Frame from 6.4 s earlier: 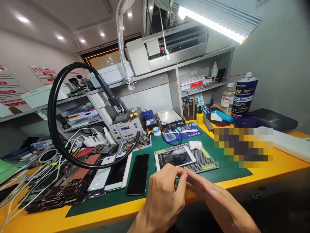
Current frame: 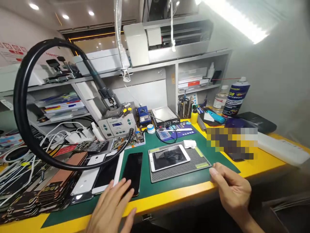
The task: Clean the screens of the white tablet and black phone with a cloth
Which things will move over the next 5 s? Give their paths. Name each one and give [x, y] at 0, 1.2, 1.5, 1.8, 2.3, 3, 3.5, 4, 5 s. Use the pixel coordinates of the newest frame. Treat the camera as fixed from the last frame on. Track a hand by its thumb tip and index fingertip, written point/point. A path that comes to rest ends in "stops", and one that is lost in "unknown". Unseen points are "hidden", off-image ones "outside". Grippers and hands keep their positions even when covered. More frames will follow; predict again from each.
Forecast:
left hand: [129, 205]/[134, 187] [132, 159]/[141, 154] [132, 153]/[141, 149] [144, 160]/[152, 155] [140, 150]/[144, 145] [160, 172]/[159, 164] [160, 171]/[160, 164] [159, 170]/[161, 166] [161, 171]/[165, 169]
right hand: [210, 171]/[220, 189] [197, 164]/[191, 156] [191, 162]/[184, 150] [189, 163]/[182, 154] [188, 163]/[182, 157] stops

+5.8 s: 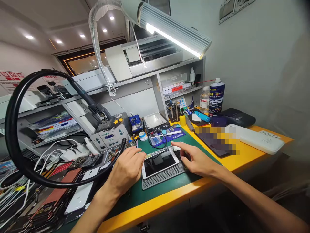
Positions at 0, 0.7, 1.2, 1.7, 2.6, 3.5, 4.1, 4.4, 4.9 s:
small white cloth: [176, 147] [176, 147] [176, 147] [178, 149] [169, 155] [159, 162] [159, 162] [155, 157] [151, 157]
clear screen protector: [160, 161] [160, 162] [136, 171] [123, 171] [129, 162] [130, 164] [129, 162] stops
left hand: [143, 158]/[147, 157] [144, 160]/[145, 167] [133, 197]/[145, 163] [114, 160]/[128, 149] [123, 149]/[132, 147] [121, 150]/[131, 147] [120, 150]/[129, 148] [117, 150]/[126, 147] [115, 149]/[126, 146]
right hand: [183, 157]/[171, 143] [181, 175]/[172, 144] [165, 202]/[167, 174] [172, 154]/[173, 151] [166, 157]/[169, 161] [153, 181]/[154, 162] [152, 182]/[155, 163] [150, 171]/[152, 157] [144, 172]/[145, 159]

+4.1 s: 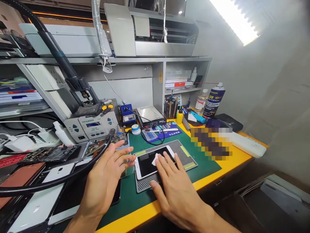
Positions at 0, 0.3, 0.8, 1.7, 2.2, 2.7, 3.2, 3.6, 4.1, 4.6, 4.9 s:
small white cloth: [155, 160] [151, 154] [144, 155] [161, 165] [169, 153] [167, 168] [147, 175] [130, 168] [128, 168] [137, 150] [137, 153]
clear screen protector: [121, 159] [118, 158] [119, 159] [114, 160] [117, 160] [117, 157] [118, 159] [120, 158] [129, 157] [131, 156] [133, 157]
left hand: [114, 144]/[125, 142] [111, 144]/[121, 141] [109, 143]/[120, 140] [108, 144]/[122, 140] [111, 144]/[125, 141] [111, 144]/[128, 141] [111, 147]/[128, 146] [113, 146]/[130, 142] [119, 149]/[136, 140] [122, 151]/[141, 143] [123, 152]/[142, 144]
right hand: [152, 184]/[153, 161] [149, 171]/[150, 154] [141, 172]/[140, 156] [164, 179]/[157, 165] [174, 166]/[166, 154] [178, 170]/[164, 169] [154, 166]/[148, 170] [138, 167]/[132, 167] [138, 162]/[130, 166] [144, 151]/[139, 151] [145, 157]/[138, 159]

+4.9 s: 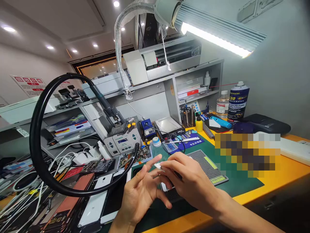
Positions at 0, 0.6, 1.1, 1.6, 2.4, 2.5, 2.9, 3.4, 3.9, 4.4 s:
small white cloth: [158, 166] [154, 163] [152, 148] [150, 147] [146, 158] [144, 164] [134, 194] [143, 173] [160, 145] [154, 175]
left hand: [147, 165]/[162, 157] [149, 164]/[164, 158] [149, 164]/[164, 157] [148, 163]/[163, 155] [145, 159]/[160, 154] [145, 158]/[157, 151] [146, 159]/[153, 154] [145, 159]/[152, 152] [147, 159]/[159, 152] [149, 161]/[156, 152]
right hand: [166, 169]/[161, 171] [165, 166]/[157, 165] [160, 151]/[155, 154] [159, 148]/[154, 151] [154, 160]/[149, 164] [151, 167]/[146, 171] [145, 195]/[136, 198] [151, 175]/[144, 174] [167, 146]/[162, 148] [168, 179]/[157, 179]

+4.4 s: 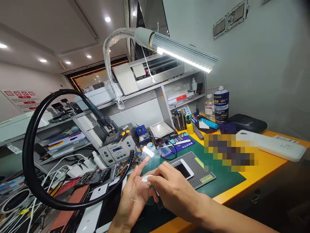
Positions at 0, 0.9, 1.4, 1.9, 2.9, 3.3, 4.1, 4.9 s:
small white cloth: [145, 179] [143, 193] [148, 175] [154, 153] [153, 146] [185, 151] [175, 164] [177, 163]
clear screen protector: [145, 173] [146, 176] [147, 175] [148, 175] [146, 174] [129, 171] [126, 179] [125, 178]
left hand: [140, 166]/[148, 157] [141, 166]/[147, 159] [141, 166]/[147, 157] [140, 167]/[150, 158] [138, 169]/[148, 157] [122, 167]/[129, 152] [123, 165]/[128, 154] [119, 166]/[126, 155]
right hand: [158, 182]/[148, 183] [155, 193]/[147, 197] [157, 177]/[150, 178] [159, 154]/[155, 156] [160, 149]/[155, 150] [185, 150]/[184, 153] [181, 164]/[182, 171] [183, 163]/[183, 168]

